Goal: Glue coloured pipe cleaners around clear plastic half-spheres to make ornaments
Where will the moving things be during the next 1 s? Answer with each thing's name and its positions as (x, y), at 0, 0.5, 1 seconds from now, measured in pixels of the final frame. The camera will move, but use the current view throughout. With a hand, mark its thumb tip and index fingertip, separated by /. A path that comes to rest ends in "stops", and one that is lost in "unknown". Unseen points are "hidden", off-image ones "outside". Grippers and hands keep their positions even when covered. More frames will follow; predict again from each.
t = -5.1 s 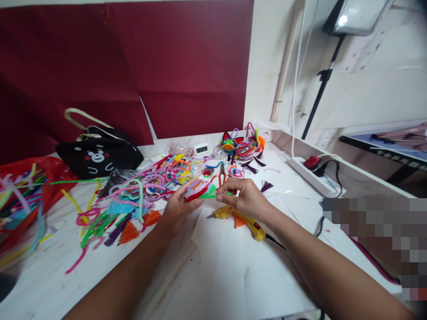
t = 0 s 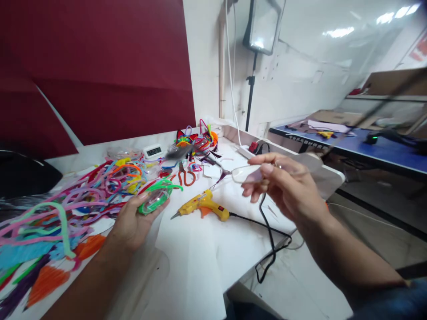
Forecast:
thin-framed eyeglasses: (246, 172) (249, 146) (235, 149)
right hand: (260, 164)/(253, 161) (248, 140)/(248, 143) (233, 143)/(235, 145)

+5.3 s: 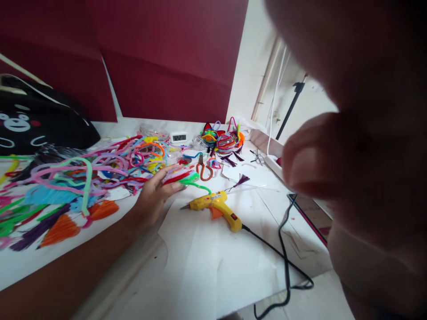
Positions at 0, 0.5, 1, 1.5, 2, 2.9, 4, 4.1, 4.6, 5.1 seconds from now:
clear half-sphere ornament wrapped in pipe cleaners: (180, 177) (181, 178) (180, 176) (184, 180) (187, 184) (192, 191) (186, 192) (186, 193) (186, 194) (192, 183)
left hand: (182, 182)/(180, 168) (183, 183)/(182, 169) (182, 182)/(181, 167) (189, 188)/(185, 169) (192, 191)/(188, 170) (192, 199)/(195, 179) (173, 201)/(188, 176) (173, 201)/(189, 175) (166, 198)/(186, 180) (176, 191)/(187, 170)

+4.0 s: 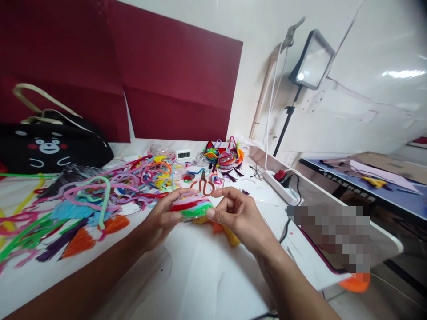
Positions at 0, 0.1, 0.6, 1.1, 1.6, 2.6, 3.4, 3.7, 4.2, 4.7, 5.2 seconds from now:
clear half-sphere ornament wrapped in pipe cleaners: (192, 206) (192, 207) (193, 208) (197, 199) (196, 201) (183, 193) (176, 188) (173, 188) (176, 189) (179, 192) (181, 194)
yellow hot glue gun: (217, 224) (217, 224) (217, 224) (217, 224) (217, 224) (217, 224) (215, 220) (223, 192) (238, 197) (235, 213) (232, 215)
left hand: (182, 214)/(194, 192) (182, 214)/(194, 191) (177, 212)/(192, 196) (185, 206)/(193, 187) (196, 213)/(197, 185) (188, 197)/(182, 183) (179, 191)/(174, 179) (175, 186)/(170, 178) (180, 193)/(173, 177) (180, 200)/(175, 180) (183, 202)/(178, 182)
right hand: (203, 214)/(213, 198) (204, 214)/(211, 198) (205, 210)/(205, 200) (211, 206)/(212, 193) (202, 210)/(209, 193) (222, 219)/(222, 211) (223, 228)/(228, 224) (230, 204)/(234, 204) (231, 210)/(228, 209) (230, 227)/(230, 214) (229, 228)/(229, 211)

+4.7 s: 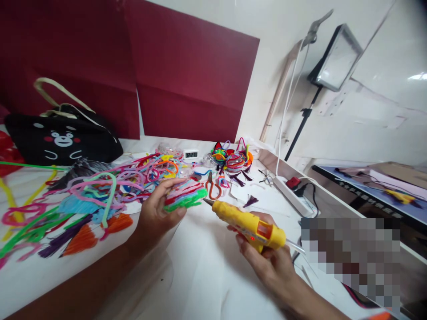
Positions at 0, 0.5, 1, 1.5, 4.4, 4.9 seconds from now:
yellow hot glue gun: (249, 227) (245, 229) (244, 232) hidden (247, 231) (244, 235)
left hand: (187, 205)/(182, 181) (189, 207)/(186, 184) (191, 208)/(187, 187) stops

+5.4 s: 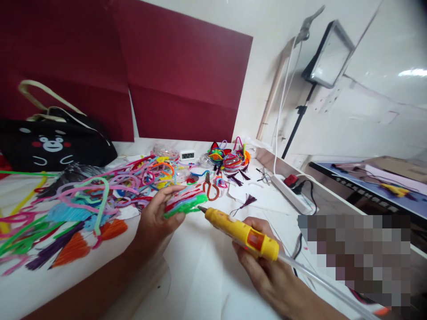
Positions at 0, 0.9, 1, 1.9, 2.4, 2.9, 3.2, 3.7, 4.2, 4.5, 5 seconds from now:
clear half-sphere ornament wrapped in pipe cleaners: (185, 202) (186, 203) (186, 203) (185, 201) (187, 202) (185, 202) (185, 200) (176, 192) (179, 196) (184, 203) (186, 206)
yellow hot glue gun: (244, 236) (243, 236) (243, 236) (245, 231) (244, 235) (242, 227) (241, 223) (239, 217) (213, 234) (199, 240) (199, 240)
left hand: (187, 209)/(182, 189) (189, 212)/(184, 191) (189, 212)/(184, 191) (186, 209)/(181, 189) (188, 212)/(184, 191) (187, 211)/(182, 191) (186, 211)/(181, 190) (170, 194)/(168, 181) (176, 200)/(173, 185) (183, 208)/(182, 188) (188, 212)/(187, 192)

